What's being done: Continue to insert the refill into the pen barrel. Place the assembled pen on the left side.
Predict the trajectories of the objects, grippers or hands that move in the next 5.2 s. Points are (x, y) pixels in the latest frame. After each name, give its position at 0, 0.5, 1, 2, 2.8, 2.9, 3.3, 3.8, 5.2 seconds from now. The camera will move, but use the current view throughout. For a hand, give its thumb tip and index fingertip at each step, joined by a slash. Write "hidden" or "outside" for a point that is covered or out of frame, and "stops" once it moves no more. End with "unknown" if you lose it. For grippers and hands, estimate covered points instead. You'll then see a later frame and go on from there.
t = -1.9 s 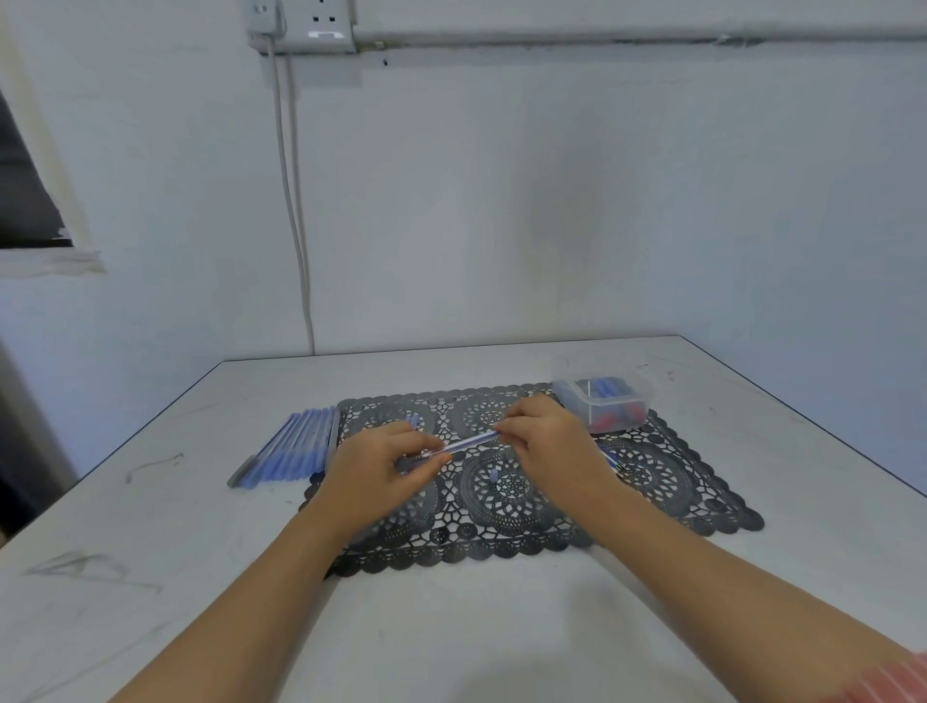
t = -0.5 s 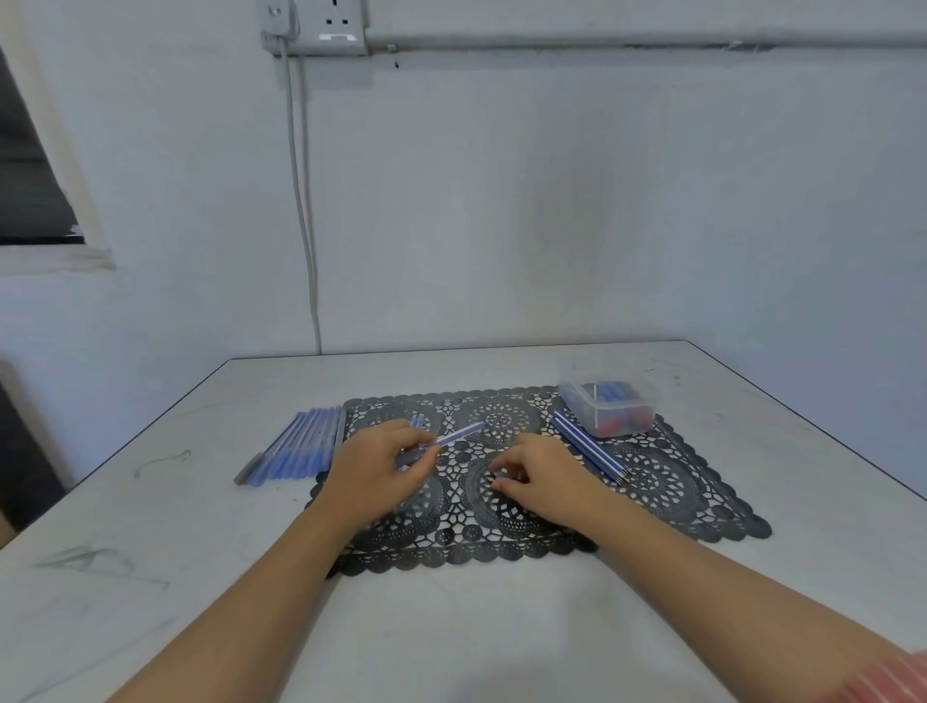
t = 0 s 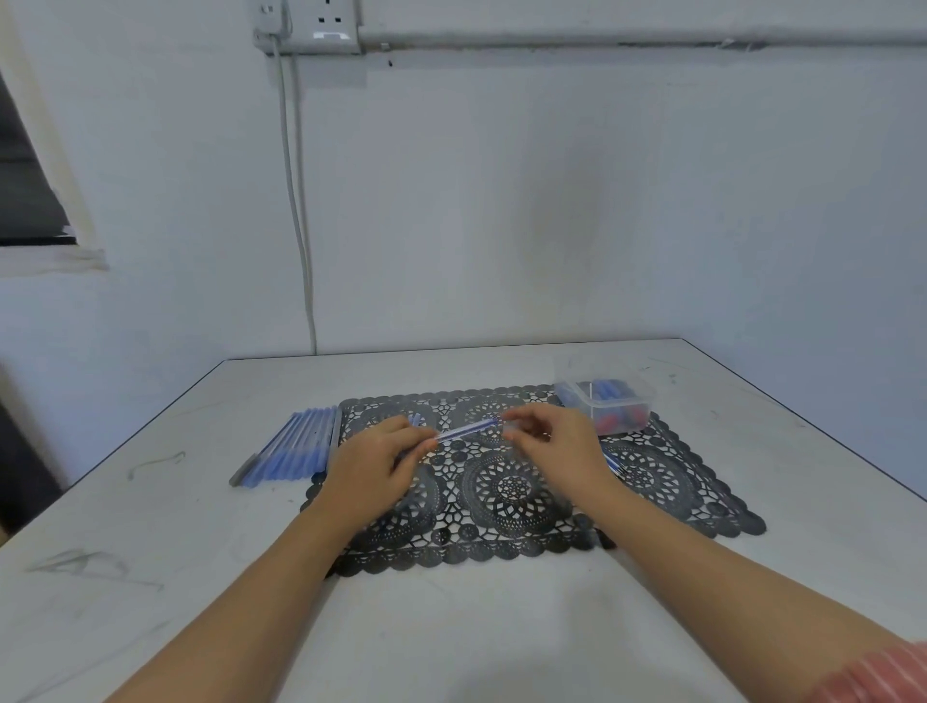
blue ballpoint pen: (452, 433) (454, 437) (455, 436) (459, 439) (458, 439) (458, 439) (456, 442) (287, 386) (258, 433)
small blue pen tip: (503, 422) (500, 425) (504, 424) (506, 430) (500, 430) (501, 431) (497, 440) (312, 356) (273, 419)
left hand: (432, 435)/(440, 425) (436, 439)/(446, 427) (435, 438)/(443, 428) (442, 437)/(450, 430) (442, 434)/(446, 432) (438, 433)/(444, 432) (439, 437)/(436, 436) (272, 407)/(274, 396) (249, 455)/(251, 448)
right hand: (506, 431)/(497, 418) (506, 430)/(495, 413) (504, 431)/(495, 403) (506, 412)/(511, 448) (501, 421)/(500, 437) (500, 419)/(506, 445) (496, 424)/(501, 457) (465, 488)/(480, 434) (409, 434)/(421, 445)

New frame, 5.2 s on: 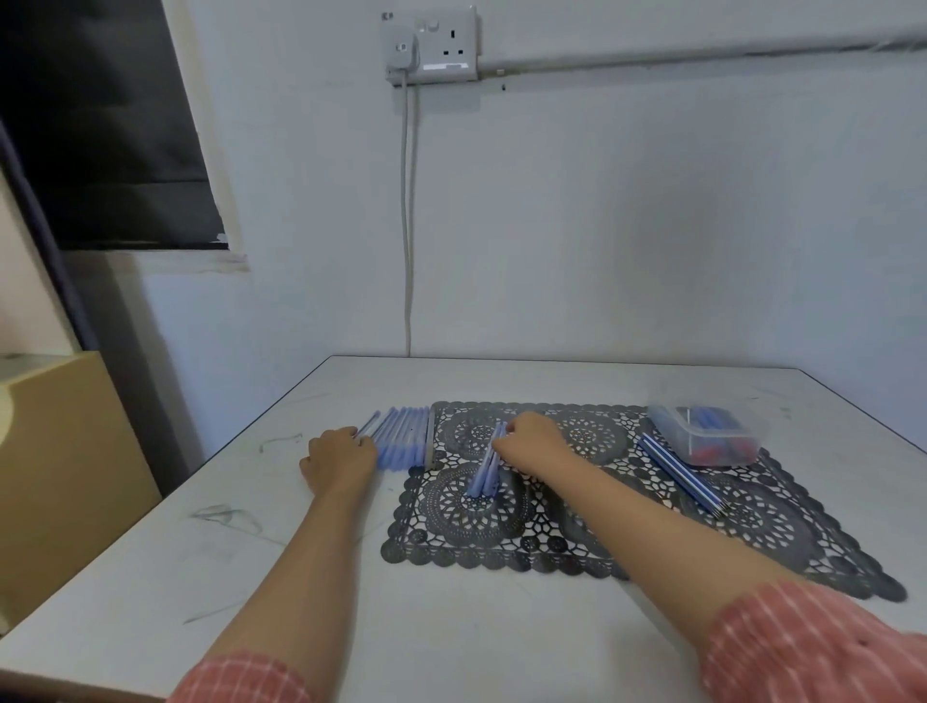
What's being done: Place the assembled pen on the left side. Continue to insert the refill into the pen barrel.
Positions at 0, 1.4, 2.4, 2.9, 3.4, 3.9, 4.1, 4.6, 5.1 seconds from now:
blue ballpoint pen: (365, 425) (356, 442) stops
clear pen with blue cap: (485, 461) (540, 445) (543, 451) (544, 459) (531, 452) stops
left hand: (355, 443)/(355, 437) (537, 464)/(539, 437) (538, 451)/(530, 457) (541, 462)/(535, 461) (530, 451)/(525, 448) (526, 450)/(518, 445) stops
right hand: (500, 441)/(512, 454) (559, 428)/(562, 410) (574, 444)/(571, 437) (587, 456)/(561, 428) (567, 450)/(555, 429) (581, 446)/(566, 432) (586, 449)/(570, 438) (585, 455)/(565, 445) (586, 438)/(566, 422)

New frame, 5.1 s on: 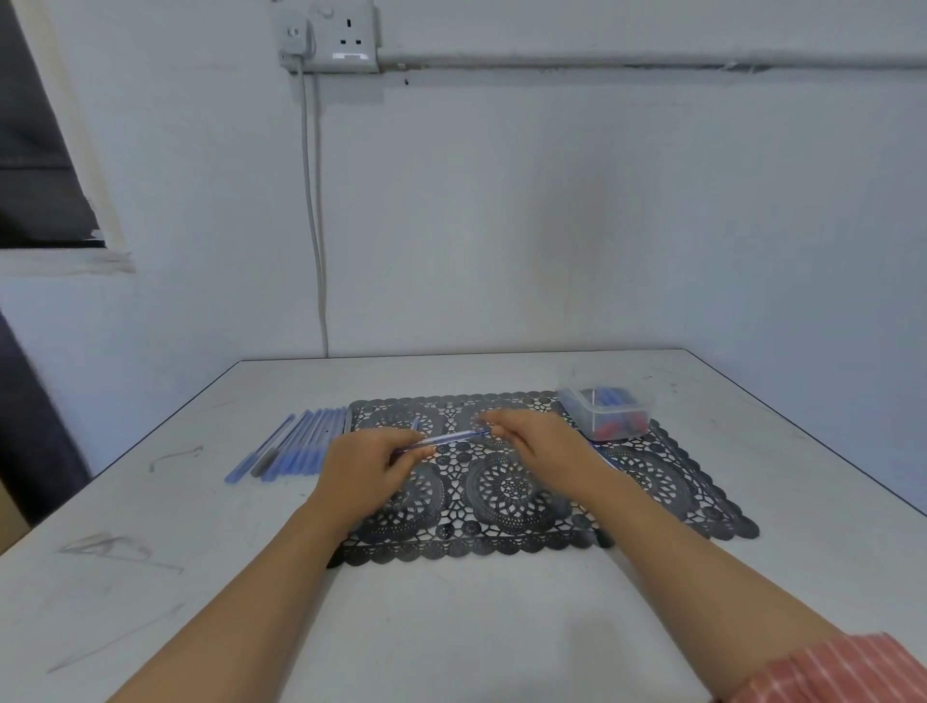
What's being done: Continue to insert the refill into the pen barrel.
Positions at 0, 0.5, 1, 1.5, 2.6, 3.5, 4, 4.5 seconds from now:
blue ink refill: hidden (483, 419) (483, 421) (484, 433) (491, 438) (573, 463) (572, 460) (577, 456)
small blue pen tip: (488, 429) (508, 441) (502, 465) (511, 468) stops
right hand: (494, 424)/(476, 410) (498, 447)/(513, 438) (498, 470)/(495, 456) (515, 415)/(498, 400) (521, 428)/(503, 424) (576, 444)/(552, 452) (577, 443)/(555, 450) (585, 372)/(564, 372)

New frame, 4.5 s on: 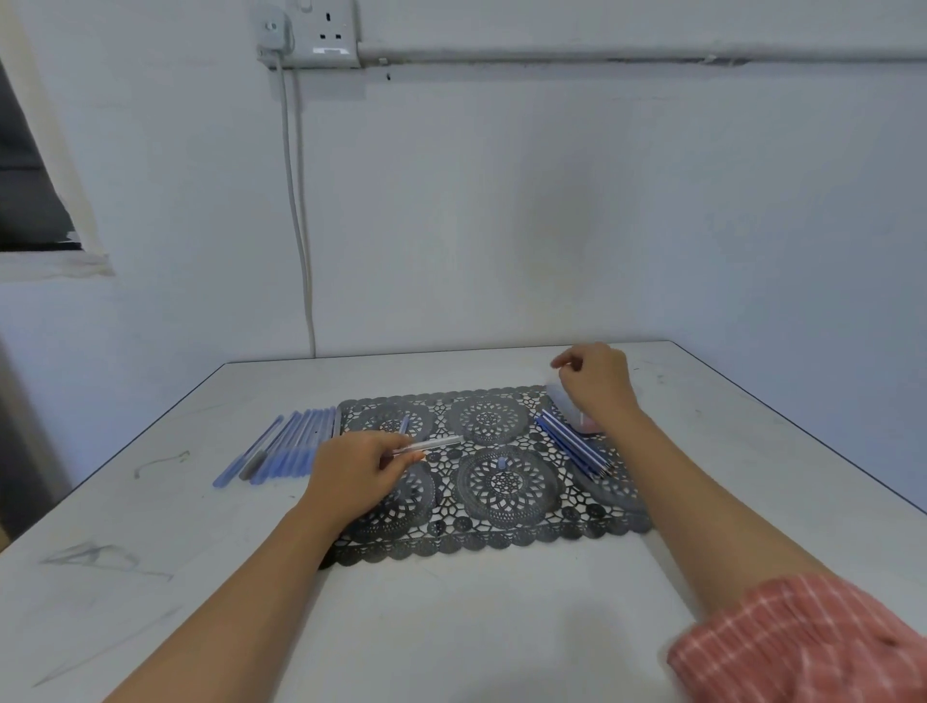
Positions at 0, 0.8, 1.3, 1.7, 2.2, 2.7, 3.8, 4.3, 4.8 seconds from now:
thin white refill: hidden hidden (584, 379) (535, 367) (478, 394) (494, 424) (506, 423) (491, 424) (478, 436)
right hand: (573, 366)/(553, 365) (577, 383)/(585, 379) (591, 376)/(591, 379) (538, 363)/(540, 356) (508, 410)/(474, 386) (522, 439)/(464, 411) (516, 443)/(466, 416) (498, 414)/(512, 408) (493, 433)/(497, 434)

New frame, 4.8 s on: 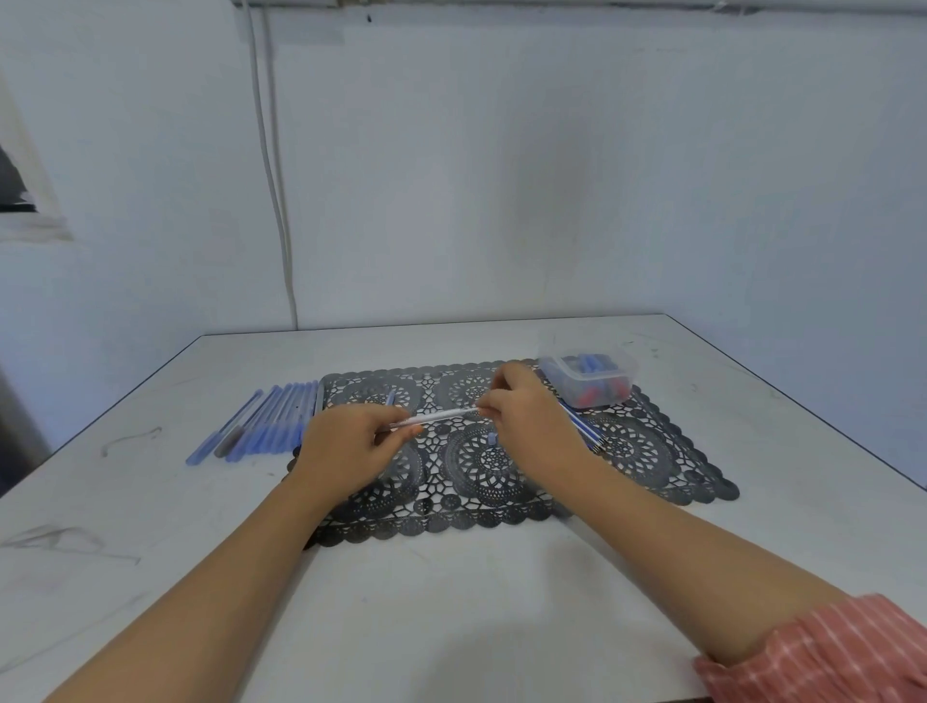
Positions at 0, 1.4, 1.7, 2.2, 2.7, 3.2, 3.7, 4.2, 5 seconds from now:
small blue pen tip: (492, 438) (476, 415) (482, 428) (476, 412) (471, 408) (472, 407) (475, 404) (474, 412) (469, 408)
right hand: (482, 409)/(486, 410) (470, 423)/(461, 399) (477, 434)/(476, 421) (482, 419)/(475, 409) (473, 416)/(465, 400) (472, 402)/(459, 390) (474, 388)/(471, 417) (472, 393)/(477, 424) (468, 401)/(479, 423)

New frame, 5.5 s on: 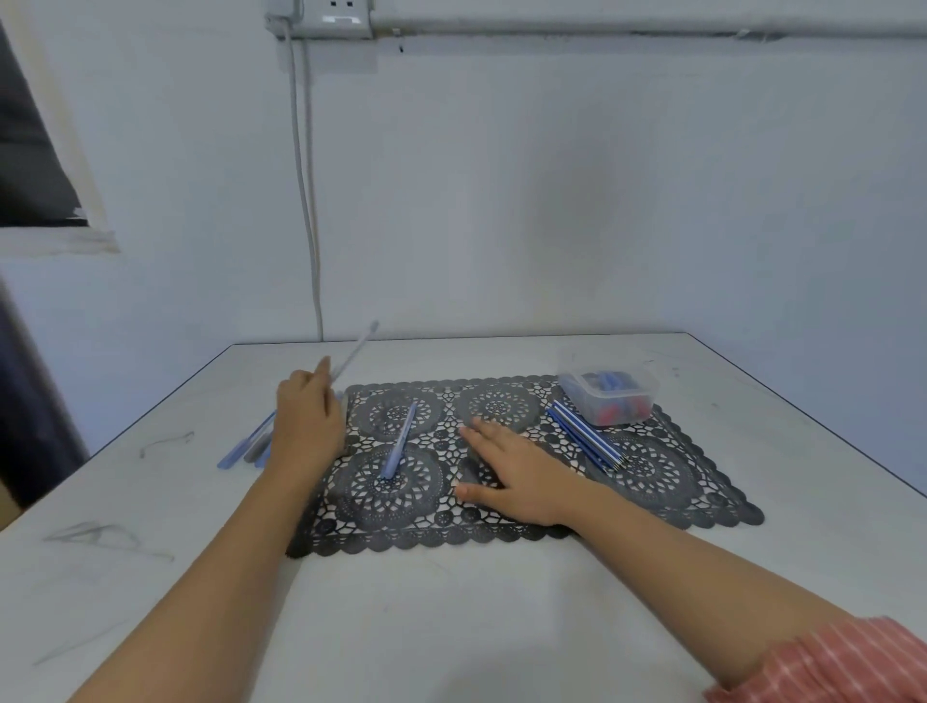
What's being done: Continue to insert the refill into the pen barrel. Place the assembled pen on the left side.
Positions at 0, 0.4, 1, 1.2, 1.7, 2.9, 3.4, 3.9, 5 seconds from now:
clear pen with blue cap: (348, 358) (258, 405) (260, 419) (265, 420) (264, 418) (253, 432) stops
blue ballpoint pen: (400, 441) (400, 441) (400, 441) (400, 441) (396, 451) (448, 416) (457, 430) (453, 424) (443, 431)
small blue pen tip: (374, 326) (283, 382) hidden hidden hidden hidden hidden hidden hidden
left hand: (330, 387)/(324, 358) (239, 430)/(249, 424) (242, 433)/(239, 421) (244, 434)/(245, 426) (241, 432)/(237, 424) (413, 446)/(430, 418) (428, 448)/(436, 443) (427, 430)/(435, 428) (421, 428)/(433, 426)
right hand: (455, 484)/(458, 426) (455, 494)/(450, 437) (437, 465)/(438, 432) (406, 423)/(413, 397) (389, 418)/(391, 423) (476, 408)/(471, 406) (479, 419)/(480, 416) (479, 423)/(470, 414) (467, 431)/(454, 401)

